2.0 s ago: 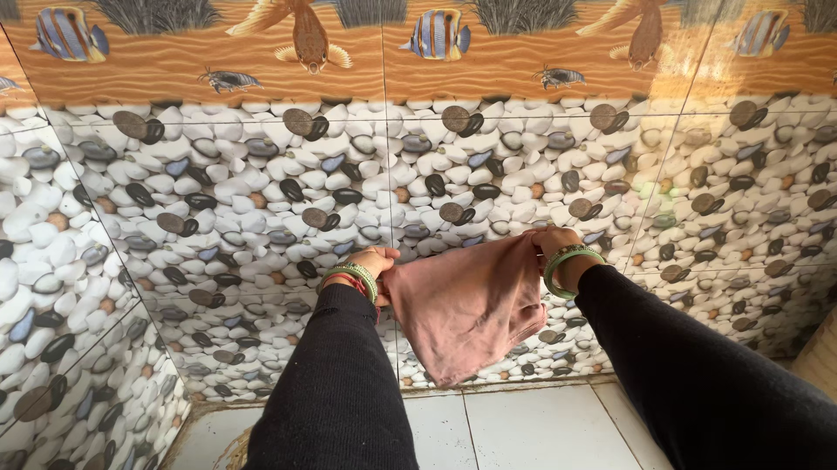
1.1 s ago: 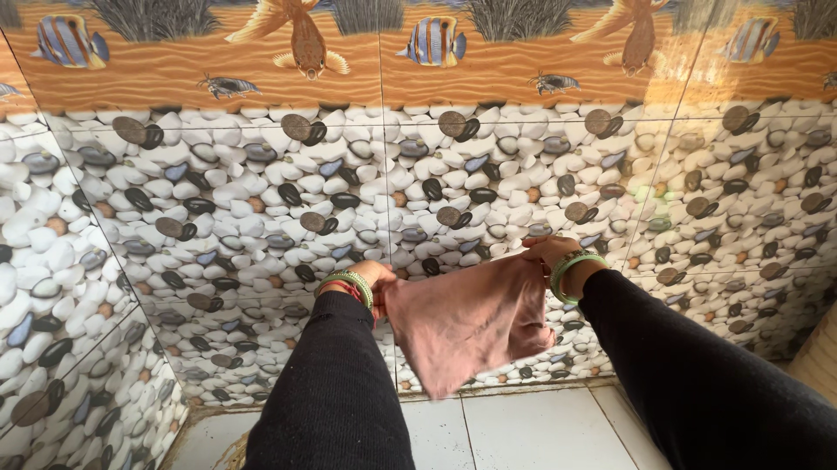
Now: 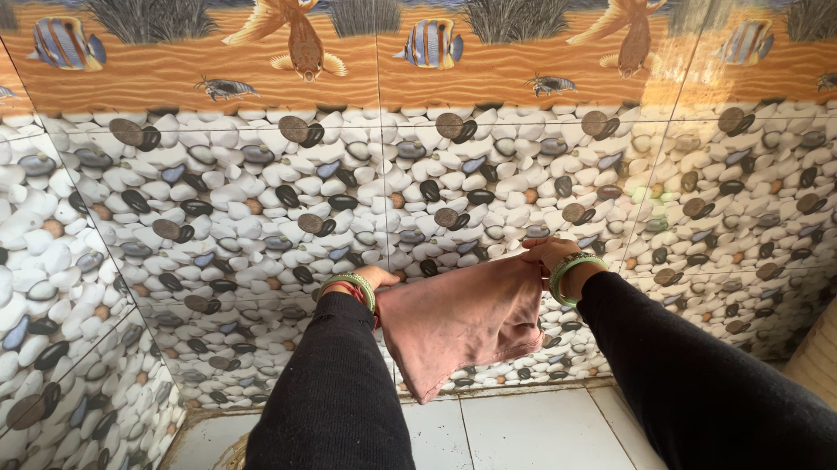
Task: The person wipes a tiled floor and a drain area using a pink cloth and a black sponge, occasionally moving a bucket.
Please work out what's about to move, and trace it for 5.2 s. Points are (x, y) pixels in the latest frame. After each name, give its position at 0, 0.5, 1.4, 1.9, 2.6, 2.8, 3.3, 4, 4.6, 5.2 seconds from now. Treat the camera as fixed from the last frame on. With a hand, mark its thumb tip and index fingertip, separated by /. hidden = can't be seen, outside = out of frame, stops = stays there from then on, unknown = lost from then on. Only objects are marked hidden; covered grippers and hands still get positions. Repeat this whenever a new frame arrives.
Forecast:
pink cloth: (459, 321) (460, 323) (462, 335) (460, 341) (453, 333) (455, 335) (451, 343) (450, 350) (439, 363) (441, 338)
left hand: (395, 275)/(391, 284) (412, 293)/(402, 276) (399, 298)/(385, 294) (417, 292)/(403, 294) (404, 283)/(379, 286) (397, 278)/(376, 285) (392, 273)/(382, 283) (390, 272)/(384, 280) (392, 269)/(383, 276) (418, 276)/(404, 275)
right hand: (525, 253)/(523, 245) (532, 279)/(523, 260) (511, 277)/(517, 288) (489, 281)/(495, 289) (505, 303)/(496, 289) (512, 315)/(482, 292) (505, 329)/(453, 305) (503, 338)/(442, 315) (477, 364)/(417, 321) (461, 337)/(462, 305)

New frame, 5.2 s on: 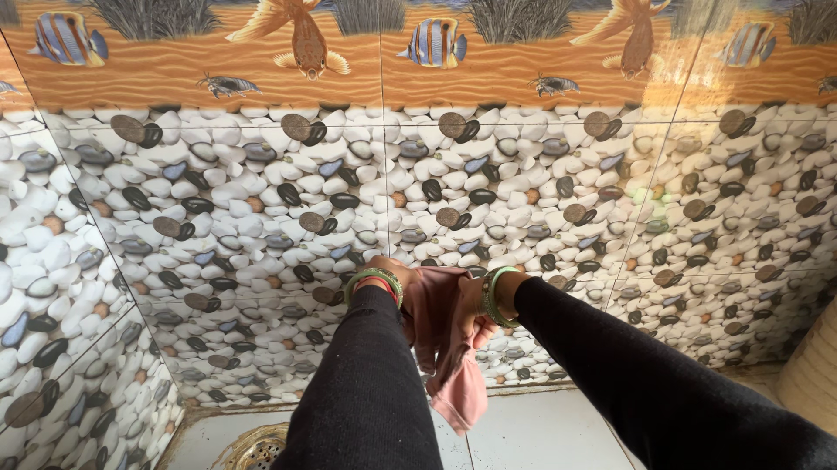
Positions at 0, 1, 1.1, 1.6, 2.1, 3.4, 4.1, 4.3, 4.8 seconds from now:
pink cloth: (443, 337) (454, 341) (453, 341) (444, 347) (438, 326) (447, 311) (438, 312) (440, 316) (447, 324)
left hand: (421, 275)/(406, 273) (445, 312)/(434, 308) (442, 312)/(433, 309) (434, 296)/(428, 293) (417, 270)/(423, 259) (425, 265)/(423, 271) stops
right hand: (464, 336)/(464, 305) (460, 315)/(443, 303) (450, 301)/(438, 294) (435, 275)/(446, 255) (447, 332)/(443, 272) (460, 272)/(476, 257) (428, 313)/(447, 281) (437, 311)/(446, 284) (450, 310)/(451, 286)

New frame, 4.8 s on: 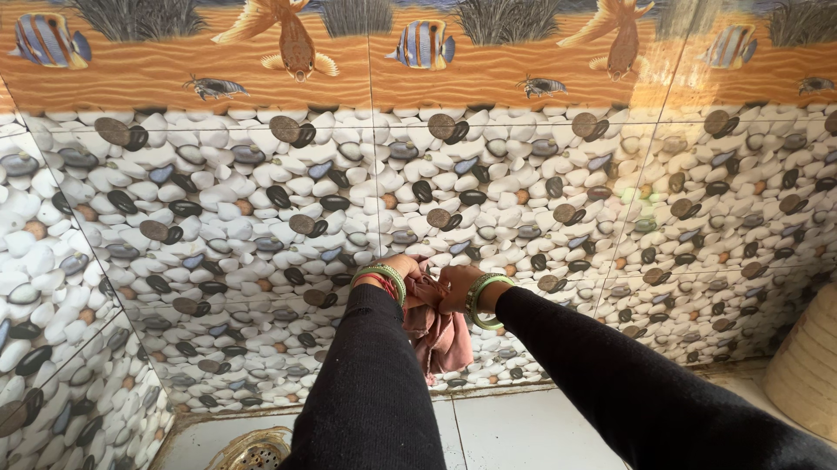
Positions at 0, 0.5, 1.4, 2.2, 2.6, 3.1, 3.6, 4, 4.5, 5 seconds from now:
pink cloth: (439, 326) (438, 326) (433, 325) (434, 310) (437, 315) (438, 320) (442, 324) (444, 329) (436, 342) (432, 325)
left hand: (417, 273)/(421, 274) (424, 271)/(427, 277) (436, 271)/(429, 255) (419, 272)/(407, 267) (393, 274)/(379, 267) (410, 274)/(395, 270) (437, 287)/(426, 278) (459, 283)/(440, 276) (430, 302)/(425, 296) (425, 297)/(428, 288)
right hand: (442, 312)/(443, 287) (432, 306)/(433, 290) (442, 263)/(434, 283) (446, 257)/(439, 272) (467, 274)/(467, 272) (451, 260)/(451, 281) (456, 264)/(456, 282) (448, 268)/(447, 268) (429, 257)/(427, 283) (442, 303)/(441, 276)

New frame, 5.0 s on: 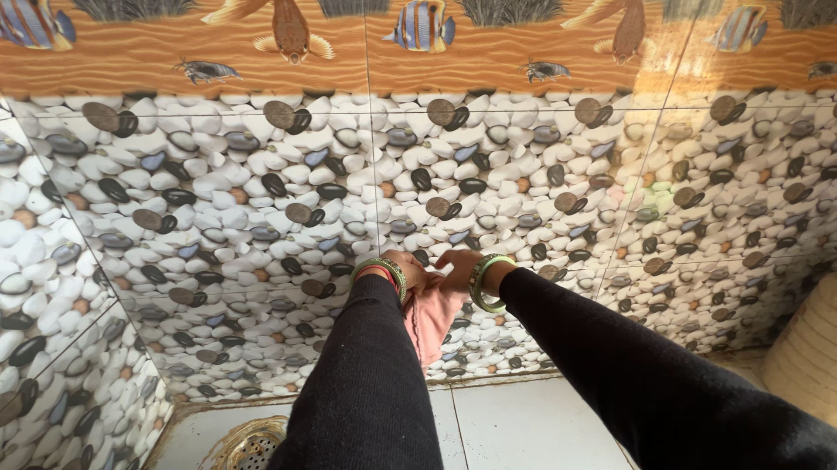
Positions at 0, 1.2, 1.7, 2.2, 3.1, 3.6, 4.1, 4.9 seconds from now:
pink cloth: (430, 315) (439, 313) (438, 309) (436, 303) (439, 271) (436, 269) (435, 264) (411, 296)
left hand: (423, 286)/(427, 277) (440, 304)/(439, 275) (438, 294)/(439, 267) (427, 272)/(428, 264) (409, 226)/(419, 235) (400, 220)/(416, 227) (402, 231)/(413, 238) (404, 258)/(407, 261)
right hand: (441, 292)/(439, 265) (441, 278)/(446, 264) (444, 238)/(439, 243) (444, 227)/(443, 245) (435, 235)/(442, 244) (431, 241)/(452, 237) (433, 230)/(460, 227) (429, 267)/(457, 256)

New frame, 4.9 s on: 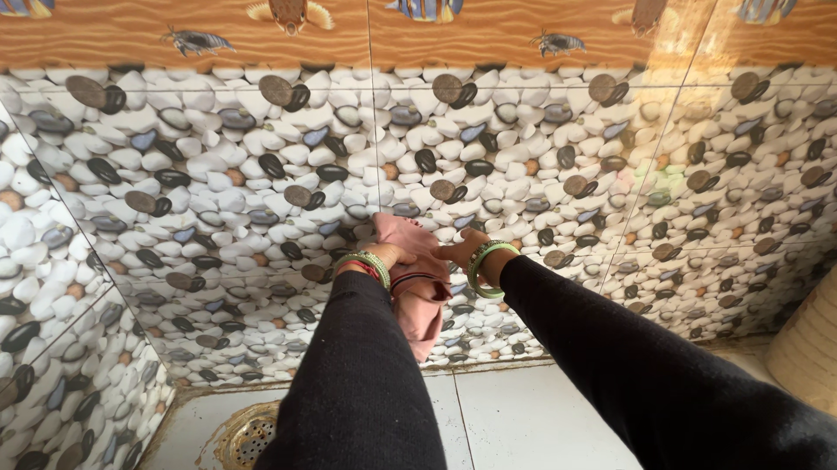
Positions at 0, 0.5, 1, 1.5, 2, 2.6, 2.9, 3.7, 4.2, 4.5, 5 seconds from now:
pink cloth: (415, 281) (375, 297) (324, 342) (285, 389) (286, 411) (319, 401) (360, 393) (420, 383) (407, 387) (400, 394) (455, 391)
left hand: (407, 241)/(410, 244) (366, 272)/(363, 269) (306, 322)/(303, 314) (275, 370)/(271, 365) (312, 395)/(305, 395) (355, 399)/(340, 398) (397, 387)/(388, 375) (447, 410)/(451, 387) (421, 401)/(431, 381) (428, 418)/(423, 387) (487, 409)/(476, 377)
right hand: (433, 251)/(462, 240) (400, 297)/(415, 268) (384, 347)/(393, 318) (377, 387)/(377, 356) (384, 397)/(384, 371) (425, 363)/(429, 366) (438, 355)/(443, 358) (442, 363)/(441, 361) (419, 379)/(420, 365) (411, 374)/(410, 374) (470, 372)/(468, 372)

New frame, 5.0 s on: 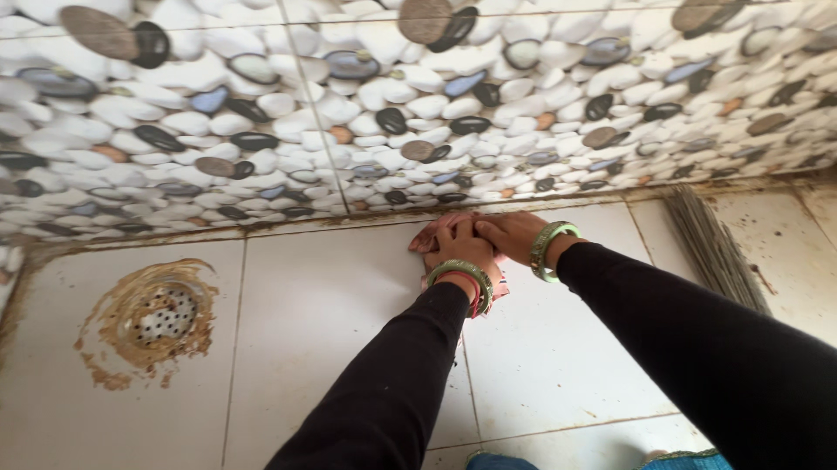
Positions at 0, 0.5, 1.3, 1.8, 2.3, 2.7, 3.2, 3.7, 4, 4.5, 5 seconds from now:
pink cloth: (456, 253) (472, 271) (277, 354) (288, 431) (370, 417) (444, 396) (471, 387) (462, 392) (391, 394) (396, 354) (451, 275)
left hand: (504, 284)/(489, 236) (501, 287)/(506, 263) (302, 359)/(309, 343) (304, 381)/(309, 364) (381, 382)/(377, 367) (493, 389)/(469, 384) (535, 397)/(508, 384) (470, 341)/(441, 323) (396, 349)/(380, 341) (454, 359)/(424, 340) (485, 255)/(458, 220)
right hand: (482, 229)/(477, 224) (497, 289)/(513, 267) (293, 346)/(318, 333) (280, 374)/(273, 349) (347, 358)/(334, 344) (414, 334)/(400, 328) (451, 320)/(433, 316) (424, 316)/(414, 314) (346, 331)/(344, 328) (374, 325)/(371, 322) (458, 229)/(455, 226)

